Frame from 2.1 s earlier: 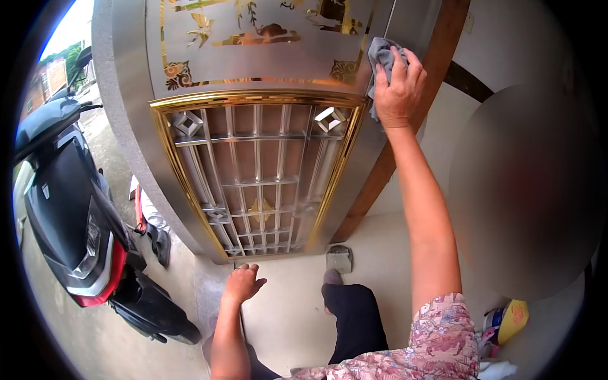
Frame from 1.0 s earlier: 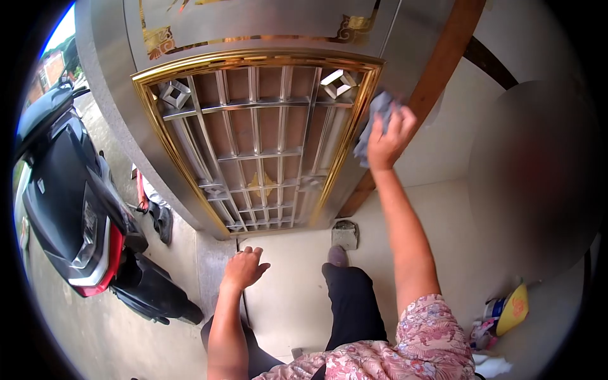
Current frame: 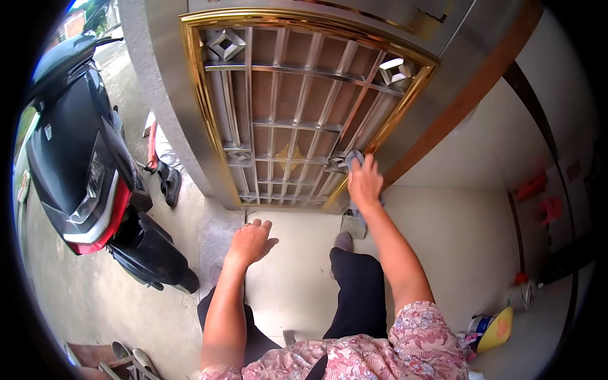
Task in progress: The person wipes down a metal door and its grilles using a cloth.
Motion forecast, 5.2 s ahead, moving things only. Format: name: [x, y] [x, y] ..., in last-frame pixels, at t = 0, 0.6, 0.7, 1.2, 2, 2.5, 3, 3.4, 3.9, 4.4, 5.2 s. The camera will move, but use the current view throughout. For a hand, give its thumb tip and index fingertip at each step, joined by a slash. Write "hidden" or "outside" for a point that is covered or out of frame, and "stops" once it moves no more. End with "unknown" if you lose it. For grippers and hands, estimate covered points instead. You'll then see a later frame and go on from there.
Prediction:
gray cleaning cloth: [354, 165] [330, 185] [342, 184] [323, 202] [317, 172] [320, 158] [298, 151] [276, 149] [261, 164] [273, 183] [266, 180]
left hand: [275, 241]/[266, 229] [277, 243]/[269, 230] [279, 244]/[271, 229] [283, 244]/[276, 231] [290, 248]/[282, 236] [290, 248]/[282, 236] [289, 246]/[280, 233] [286, 245]/[277, 233] stops
right hand: [351, 172]/[355, 162] [348, 157]/[346, 154] [353, 161]/[349, 158] [330, 176]/[329, 170] [315, 174]/[323, 164] [326, 132]/[330, 126] [300, 131]/[305, 125] [278, 130]/[287, 120] [258, 144]/[266, 128] [270, 176]/[274, 160] [262, 169]/[270, 161]

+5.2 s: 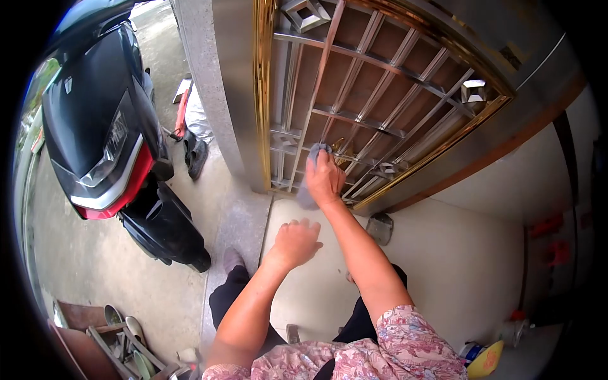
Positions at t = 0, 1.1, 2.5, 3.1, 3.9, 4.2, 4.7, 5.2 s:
gray cleaning cloth: [311, 173] [318, 191] [313, 197] [328, 193] [340, 206] [336, 233] [327, 212] [319, 216]
left hand: [317, 245]/[311, 231] [323, 253]/[318, 238] [313, 253]/[307, 239] [324, 253]/[318, 239] [329, 253]/[323, 239] [327, 257]/[323, 243] [323, 277]/[322, 261] [325, 277]/[325, 262]
right hand: [308, 161]/[319, 153] [317, 185]/[323, 175] [316, 186]/[322, 179] [333, 184]/[336, 178] [345, 187]/[351, 178] [341, 215]/[342, 212] [333, 202]/[337, 197] [325, 204]/[327, 202]

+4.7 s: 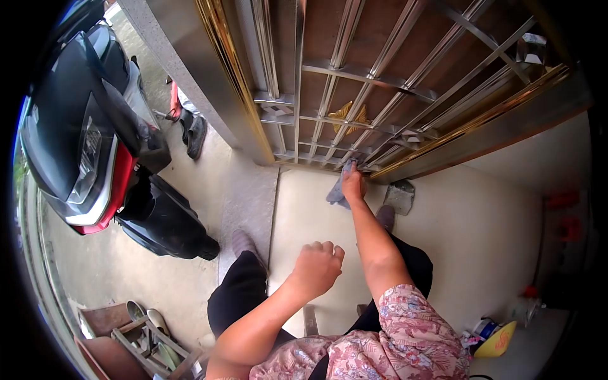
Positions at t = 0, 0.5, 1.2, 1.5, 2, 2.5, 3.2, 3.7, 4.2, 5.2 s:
gray cleaning cloth: [341, 184] [331, 191] [338, 193] [334, 195] [321, 182] [319, 180] [314, 198] [298, 184] [280, 174] [321, 215]
left hand: [336, 273]/[335, 255] [338, 272]/[337, 255] [340, 273]/[339, 256] [339, 271]/[338, 255] [337, 271]/[335, 254] [336, 273]/[334, 257] [333, 276]/[331, 260] [318, 280]/[315, 261] [300, 278]/[301, 259] [320, 272]/[316, 248]
right hand: [347, 173]/[352, 166] [337, 176]/[340, 173] [349, 171]/[350, 173] [342, 175]/[344, 175] [329, 168]/[332, 165] [317, 170]/[322, 163] [310, 175]/[310, 167] [299, 164]/[302, 162] [281, 160]/[290, 153] [326, 196]/[330, 190]

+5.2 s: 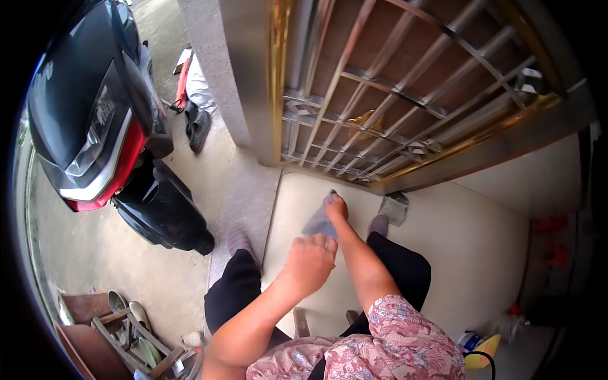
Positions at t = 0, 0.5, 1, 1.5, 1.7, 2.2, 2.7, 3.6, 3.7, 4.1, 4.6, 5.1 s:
gray cleaning cloth: [321, 218] [422, 170] [362, 191] [413, 177] [477, 159] [494, 145] [465, 167] [422, 190] [417, 197] [423, 238] [409, 248] [407, 228]
left hand: [329, 267]/[327, 243] [337, 262]/[337, 237] [339, 260]/[339, 237] [337, 253]/[333, 236] [332, 249]/[325, 231] [333, 243]/[324, 224] [339, 243]/[332, 221] [336, 244]/[327, 225] [335, 244]/[326, 225] [361, 247]/[352, 221] [408, 247]/[407, 216] [402, 234]/[405, 209]
right hand: [328, 200]/[332, 194] [443, 165]/[456, 167] [377, 184]/[388, 186] [428, 170]/[443, 172] [485, 152]/[504, 153] [482, 143]/[506, 137] [466, 143]/[479, 133] [427, 169]/[437, 151] [427, 176]/[432, 158] [448, 225]/[432, 207] [426, 241]/[417, 205] [394, 242]/[423, 203]

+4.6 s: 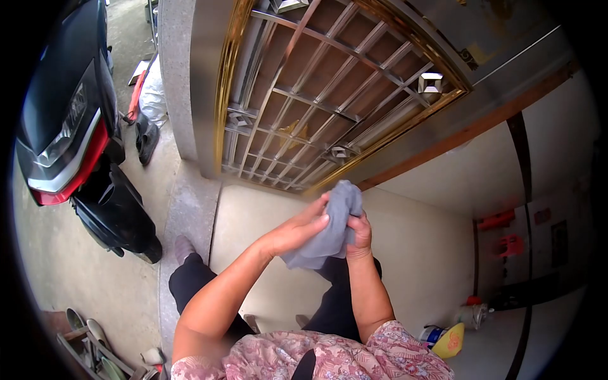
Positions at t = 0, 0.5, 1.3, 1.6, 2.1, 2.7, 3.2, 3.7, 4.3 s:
gray cleaning cloth: [332, 224] [328, 208] [388, 145] [448, 146] outside [422, 46] [454, 64] outside [505, 64]
left hand: [327, 218]/[327, 200] [323, 210]/[326, 196] [301, 228]/[294, 213] [295, 232]/[287, 221] [285, 245]/[278, 229] [278, 246]/[270, 229] [284, 251]/[278, 234] [280, 243]/[273, 225] [276, 245]/[268, 229]
right hand: [345, 216]/[336, 190] [317, 219]/[339, 186] [386, 161]/[390, 137] [455, 148]/[478, 131] [358, 27]/outside [434, 70]/[426, 37] [446, 83]/[459, 55] outside [497, 57]/[521, 54]

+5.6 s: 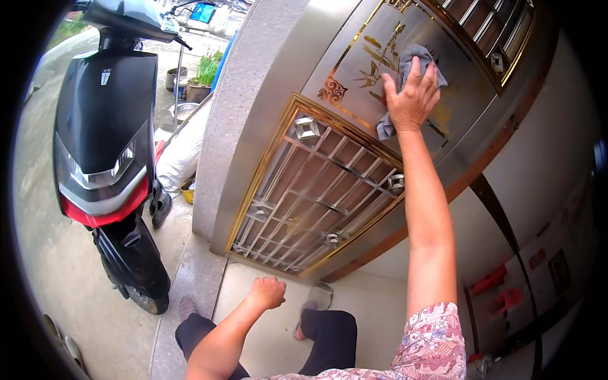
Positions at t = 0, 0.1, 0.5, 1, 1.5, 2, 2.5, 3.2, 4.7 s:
gray cleaning cloth: [412, 76] [407, 76] [383, 72] [382, 71] [379, 74] [374, 75] [349, 84] [350, 88] [370, 103]
right hand: [383, 76]/[415, 57] [370, 79]/[410, 57] [352, 76]/[382, 53] [350, 76]/[380, 53] [356, 74]/[379, 55] [355, 79]/[367, 58] [338, 100]/[335, 78] [332, 105]/[337, 80] [357, 118]/[363, 94]

